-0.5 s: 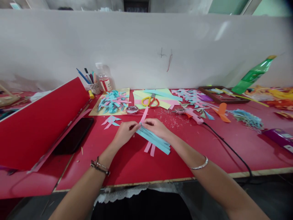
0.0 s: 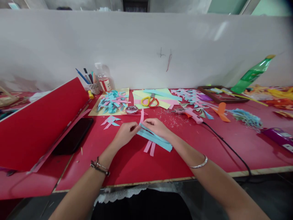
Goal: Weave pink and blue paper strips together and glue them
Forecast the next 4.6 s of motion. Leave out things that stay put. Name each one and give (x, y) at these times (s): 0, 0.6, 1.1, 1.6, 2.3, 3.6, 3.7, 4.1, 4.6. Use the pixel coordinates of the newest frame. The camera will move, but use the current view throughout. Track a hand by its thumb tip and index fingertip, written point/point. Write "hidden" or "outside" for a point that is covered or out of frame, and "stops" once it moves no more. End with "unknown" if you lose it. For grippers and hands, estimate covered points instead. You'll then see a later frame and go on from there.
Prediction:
blue and pink woven paper strips: (153, 137) (153, 138) (153, 138) (153, 138) (150, 135) (123, 149) (127, 149) (149, 155) (151, 154)
folded pink paper strip: (152, 150) (152, 150) (152, 150) (152, 150) (152, 150) (151, 142) (155, 142) (149, 109) (137, 122)
folded pink paper strip: (147, 147) (147, 147) (147, 147) (147, 147) (147, 147) (149, 141) (152, 141) (149, 125) (138, 126)
left hand: (141, 127)/(135, 133) (142, 125)/(136, 132) (140, 125)/(135, 132) (140, 125)/(134, 132) (136, 122)/(132, 129) (105, 146)/(103, 155) (108, 146)/(106, 155) (130, 150)/(127, 159) (131, 153)/(130, 158)
right hand: (142, 124)/(144, 129) (142, 125)/(143, 128) (142, 124)/(145, 128) (142, 126)/(144, 129) (142, 127)/(144, 131) (161, 134)/(160, 136) (164, 131)/(163, 133) (168, 105)/(166, 107) (150, 117)/(150, 117)

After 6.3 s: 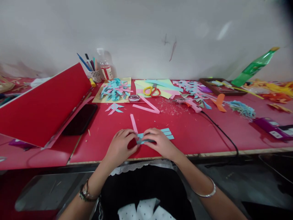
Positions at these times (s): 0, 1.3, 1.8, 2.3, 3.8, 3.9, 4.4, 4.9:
left hand: (137, 144)/(138, 141) (137, 145)/(137, 144) (136, 145)/(137, 146) (135, 148)/(139, 145) (141, 145)/(138, 145) (141, 146)/(138, 145) (140, 146)/(139, 144) (143, 143)/(137, 145)
right hand: (144, 143)/(141, 142) (145, 145)/(143, 140) (145, 146)/(141, 137) (147, 146)/(145, 142) (157, 141)/(157, 143) (157, 140)/(157, 143) (159, 137)/(155, 138) (150, 138)/(143, 138)

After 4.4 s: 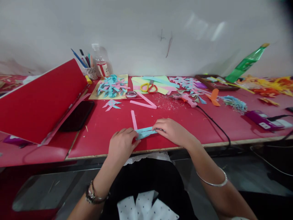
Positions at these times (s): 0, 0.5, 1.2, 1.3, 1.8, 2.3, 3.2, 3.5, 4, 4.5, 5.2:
blue and pink woven paper strips: (146, 132) (146, 133) (149, 131) (149, 131) (149, 132) (150, 131) (149, 131) (145, 131) (140, 131) (145, 130) (147, 132)
left hand: (138, 140)/(137, 138) (141, 137)/(135, 139) (137, 133)/(134, 139) (136, 133)/(134, 138) (136, 133)/(134, 139) (136, 133)/(134, 138) (136, 133)/(134, 139) (137, 134)/(135, 138) (140, 134)/(136, 136) (136, 131)/(133, 137) (135, 131)/(133, 137)
right hand: (155, 130)/(152, 132) (147, 130)/(141, 131) (159, 129)/(163, 119) (160, 130)/(164, 120) (161, 131)/(158, 126) (165, 129)/(159, 127) (159, 123)/(155, 125) (146, 122)/(140, 124) (138, 123)/(135, 123) (148, 118)/(143, 118) (161, 125)/(159, 125)

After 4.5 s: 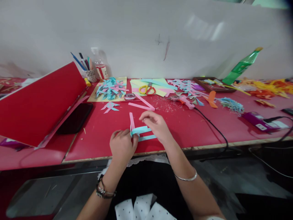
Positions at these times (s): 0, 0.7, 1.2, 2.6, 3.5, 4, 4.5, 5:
folded pink paper strip: (145, 101) (145, 101) (145, 101) (145, 101) (145, 136) (142, 142) (143, 146) (144, 153)
left hand: (134, 133)/(132, 139) (134, 133)/(131, 140) (134, 134)/(131, 140) (134, 133)/(133, 138) (132, 132)/(130, 138) (133, 132)/(130, 138) (136, 133)/(131, 139) (132, 147)/(138, 142)
right hand: (146, 120)/(141, 121) (159, 127)/(158, 127) (158, 118)/(156, 116) (149, 115)/(141, 110) (148, 139)/(146, 141) (146, 146)/(142, 145) (145, 148)/(141, 148) (146, 149)/(141, 147)

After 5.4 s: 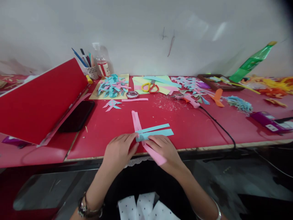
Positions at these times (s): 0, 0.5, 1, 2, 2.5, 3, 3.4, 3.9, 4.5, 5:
folded pink paper strip: (145, 145) (149, 159) (149, 159) (149, 159) (149, 159) (149, 159) (148, 157) (144, 151) (140, 126) (139, 126)
left hand: (136, 144)/(137, 136) (143, 143)/(139, 137) (143, 143)/(139, 137) (145, 142)/(139, 136) (139, 134)/(137, 138) (137, 132)/(134, 138) (134, 132)/(132, 139) stops
right hand: (151, 148)/(144, 143) (160, 135)/(156, 129) (158, 132)/(157, 129) (156, 123)/(150, 120) (145, 127)/(140, 123) (150, 150)/(143, 141) (150, 155)/(145, 143) (147, 148)/(142, 146) (145, 142)/(146, 143) (146, 140)/(144, 139)

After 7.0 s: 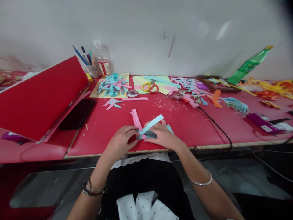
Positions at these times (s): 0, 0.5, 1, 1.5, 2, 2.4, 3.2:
right hand: (145, 139)/(144, 135) (146, 138)/(144, 135) (145, 138)/(143, 136) (150, 130)/(146, 129) (143, 122)/(141, 123) (138, 119)/(141, 120) (135, 113)/(136, 112)

